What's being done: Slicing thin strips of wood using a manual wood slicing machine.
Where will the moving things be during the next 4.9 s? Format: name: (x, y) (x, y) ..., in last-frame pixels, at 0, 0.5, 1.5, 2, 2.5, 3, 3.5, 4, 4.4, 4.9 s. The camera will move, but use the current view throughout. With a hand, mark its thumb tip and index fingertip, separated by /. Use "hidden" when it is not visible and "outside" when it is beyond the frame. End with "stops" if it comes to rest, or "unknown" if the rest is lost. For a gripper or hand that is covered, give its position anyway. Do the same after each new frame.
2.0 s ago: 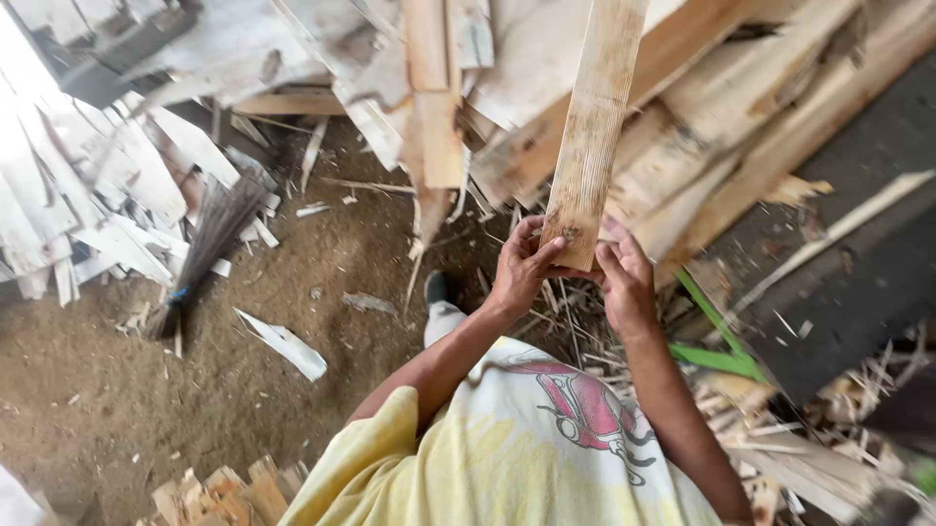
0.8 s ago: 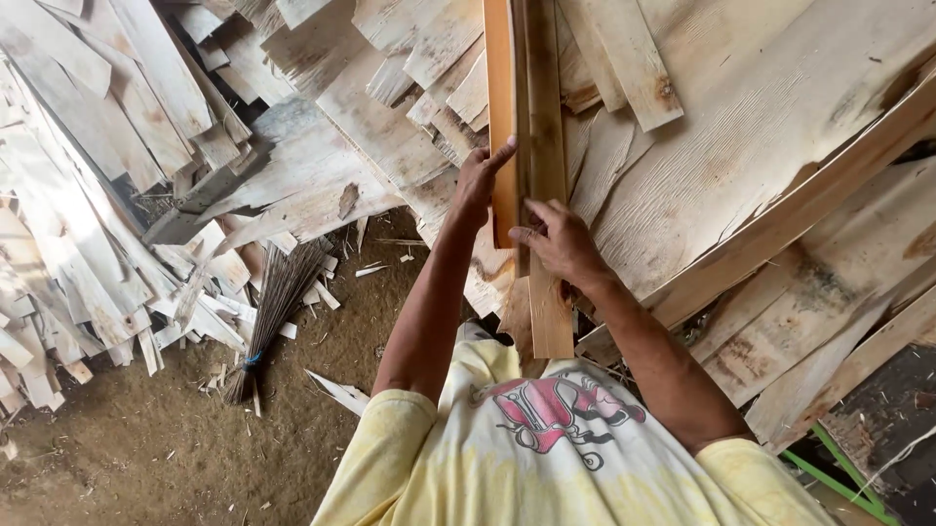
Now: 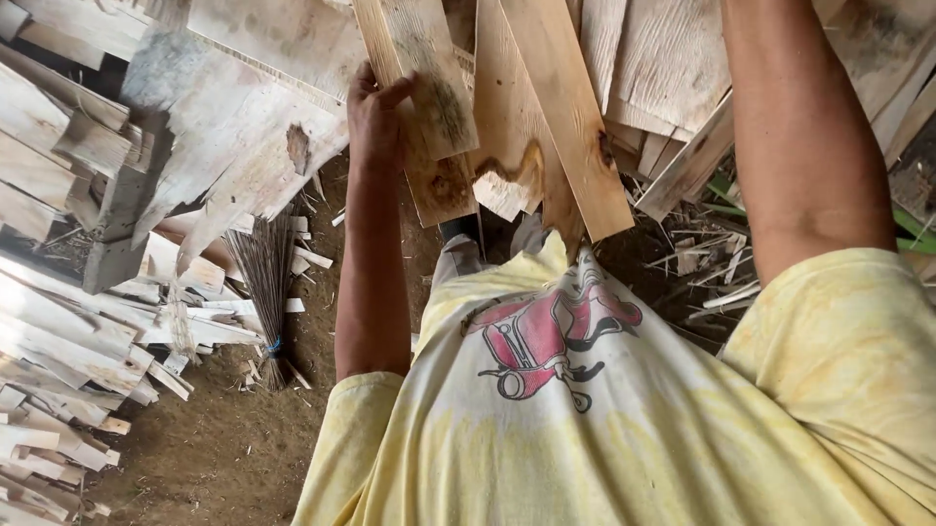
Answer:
bunch of wood veneer strips: (424, 80) outside outside outside outside stops
jagged veneer sheet with pointed end: (507, 102) (507, 102) (507, 102) (507, 102) (507, 102) (507, 102) (507, 102) (551, 5) outside outside
long wood strip with reddish knots: (695, 161) (695, 161) (695, 161) (695, 161) (695, 161) (695, 161) (695, 161) (695, 161) (695, 161) (845, 11)
left hand: (419, 80)/(405, 56) (538, 89)/(525, 67) (579, 75)/(553, 62) (499, 105)/(472, 72) (82, 213)/(16, 224) (545, 250)/(555, 240) (568, 242)/(586, 209) (541, 139)/(540, 159) outside (646, 162)/(628, 142)
right hand: (647, 12)/outside outside (594, 108)/(631, 44) (532, 122)/(526, 34) (346, 220)/(316, 162) (547, 271)/(543, 241) (586, 296)/(575, 272) (611, 240)/(601, 229) (606, 248)/(597, 237) (616, 251)/(612, 241)

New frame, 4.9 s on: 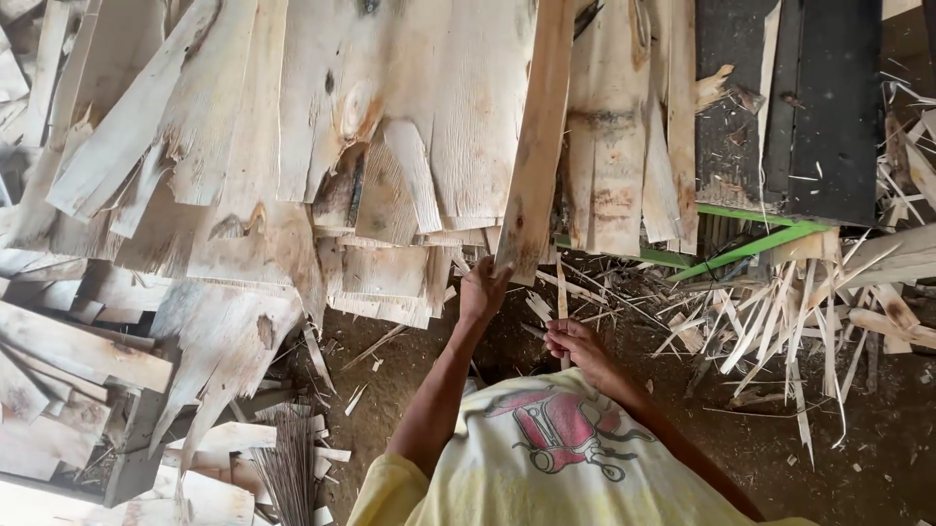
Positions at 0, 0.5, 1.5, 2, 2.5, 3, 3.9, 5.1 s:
long wood strip with reddish knots: (538, 131) (620, 131) (624, 160) (604, 138) (607, 153) (736, 143) outside (915, 123)
left hand: (509, 262)/(496, 259) (580, 307)/(575, 283) (615, 248)/(591, 225) (619, 231)/(624, 234) (607, 254)/(604, 252) (721, 222)/(708, 168) (774, 306)/(767, 294) (781, 236)/(778, 231)
right hand: (551, 332)/(546, 328) (604, 267)/(588, 276) (594, 321)/(603, 314) (597, 360)/(629, 319) (585, 375)/(636, 344) (639, 348)/(632, 355) outside outside

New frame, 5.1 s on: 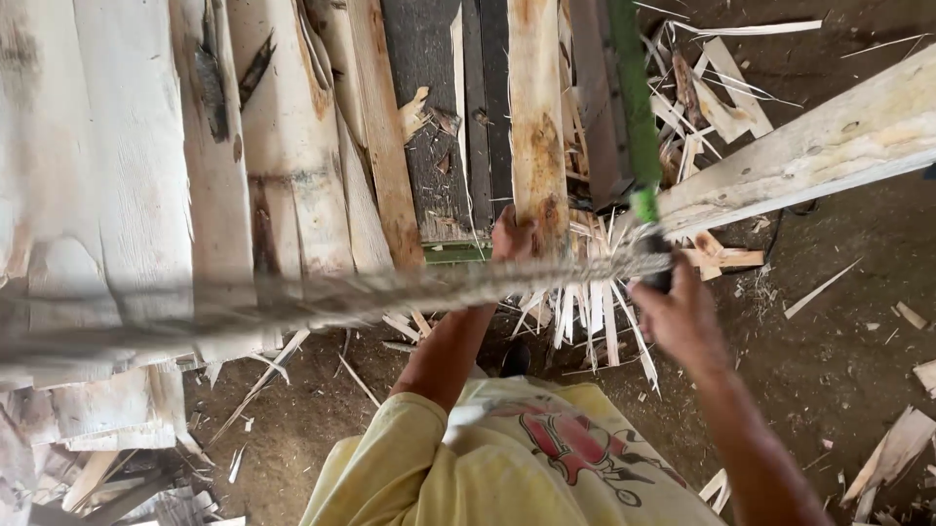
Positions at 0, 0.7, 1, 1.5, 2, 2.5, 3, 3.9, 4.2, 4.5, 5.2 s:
long wood strip with reddish knots: (537, 124) (514, 106) (488, 127) (361, 222) (355, 230) (279, 202) (294, 173) (408, 139) (478, 144) (495, 135) (528, 133)
green slicer blade lever with black handle: (626, 110) (607, 103) (602, 107) (597, 115) (602, 114) (618, 135) (633, 130) (601, 118) (604, 115) (606, 111) (616, 103)
left hand: (531, 224)/(530, 218) (505, 203)/(506, 193) (460, 255)/(455, 242) (397, 272)/(411, 266) (375, 205)/(383, 194) (272, 206)/(243, 207) (269, 177)/(239, 181) (368, 91)/(372, 82) (487, 276)/(466, 254) (508, 278)/(504, 269) (529, 251)/(511, 217)
right hand: (626, 287)/(651, 250) (610, 290)/(631, 261) (609, 293)/(628, 260) (610, 295)/(629, 262) (615, 299)/(630, 261) (620, 302)/(638, 269) (644, 285)/(664, 252) (616, 292)/(623, 282) (616, 303)/(627, 274) (611, 304)/(629, 274) (628, 304)/(640, 268)

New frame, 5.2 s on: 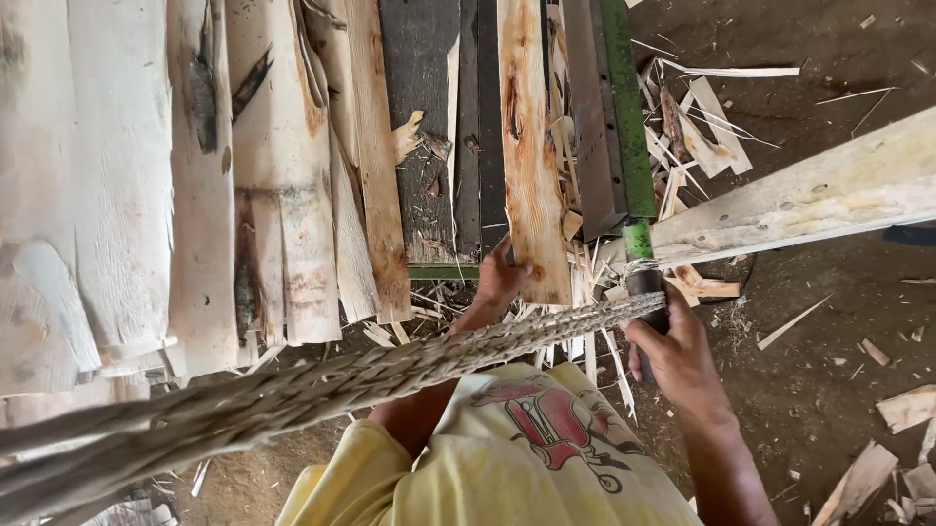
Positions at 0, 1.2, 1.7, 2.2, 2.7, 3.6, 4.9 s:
long wood strip with reddish knots: (529, 146) (527, 149) (527, 155) (507, 158) (493, 184) (480, 163) (453, 190)
green slicer blade lever with black handle: (620, 124) (584, 152) (589, 154) (581, 171) (599, 155) stops
left hand: (527, 263)/(510, 228) (525, 216)/(508, 186) (518, 205)/(504, 172) (508, 209)/(499, 192) (500, 288)/(494, 278) (480, 280)/(497, 280) (483, 275)/(475, 265)
right hand: (625, 321)/(637, 285) (592, 320)/(607, 292) (597, 313)/(613, 282) (579, 322)/(598, 300) (566, 314)/(562, 318) (581, 333)/(581, 324) (527, 377)/(527, 370)

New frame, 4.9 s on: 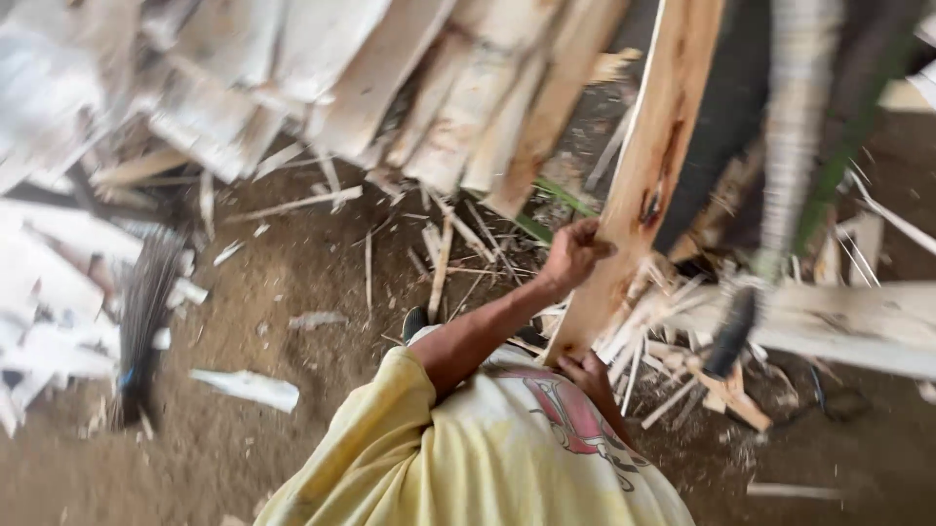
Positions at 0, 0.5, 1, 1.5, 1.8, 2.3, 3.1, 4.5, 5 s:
long wood strip with reddish knots: (651, 161) (252, 183) outside hidden hidden hidden hidden hidden hidden
long narrow wood strip: (556, 102) (556, 102) (556, 102) (556, 102) (556, 102) (556, 102) (556, 102) (589, 50) (600, 58)
left hand: (615, 248)/(615, 235) (237, 199)/(210, 187) (153, 235)/(106, 214) (346, 230)/(337, 196) (360, 203)/(350, 169) (364, 136)/(353, 83) (335, 108)/(308, 73) (385, 148)/(387, 114) (397, 145)/(404, 119)
right hand: (561, 358)/(562, 354) (381, 304)/(380, 288) (351, 336)/(348, 324) (420, 309)/(418, 287) (449, 272)/(456, 256) (434, 199)/(443, 188) (428, 182)/(438, 170) (534, 190)/(576, 192) (538, 210)/(571, 220)

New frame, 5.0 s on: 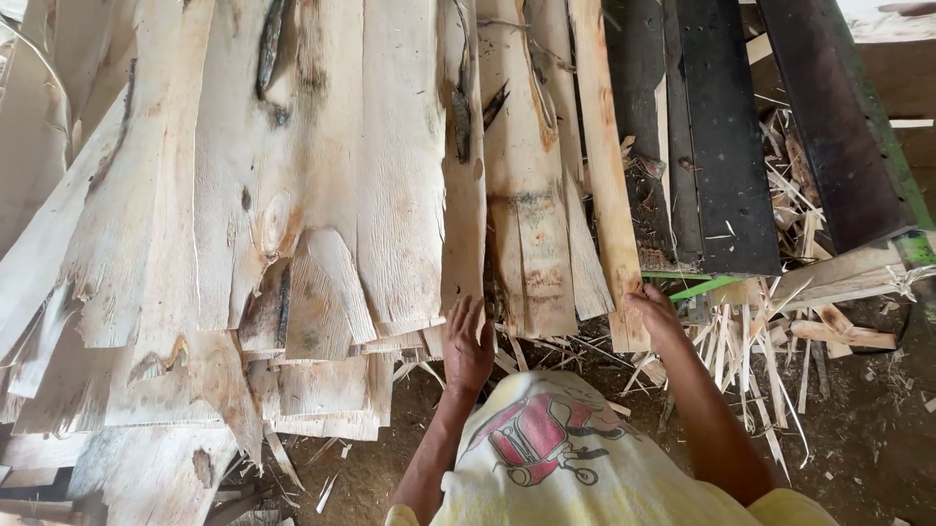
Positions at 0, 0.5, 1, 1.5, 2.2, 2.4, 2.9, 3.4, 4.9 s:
long narrow wood strip: (605, 161) (642, 148) (754, 162) (740, 179) (747, 193) (736, 197) (749, 185) (653, 179) (494, 210)
left hand: (487, 322)/(479, 299) (657, 271)/(627, 236) (718, 262)/(711, 257) (706, 326)/(696, 309) (719, 299)/(708, 279) (718, 300)/(707, 282) (729, 269)/(719, 257) (637, 272)/(621, 243) (525, 213)/(489, 220)
right hand: (625, 292)/(646, 280) (660, 324)/(663, 278) (722, 353)/(751, 309) (730, 344)/(750, 307) (758, 323)/(754, 310) (787, 312)/(778, 304) (751, 354)/(743, 336) (707, 342)/(697, 310) (884, 302)/(824, 299)

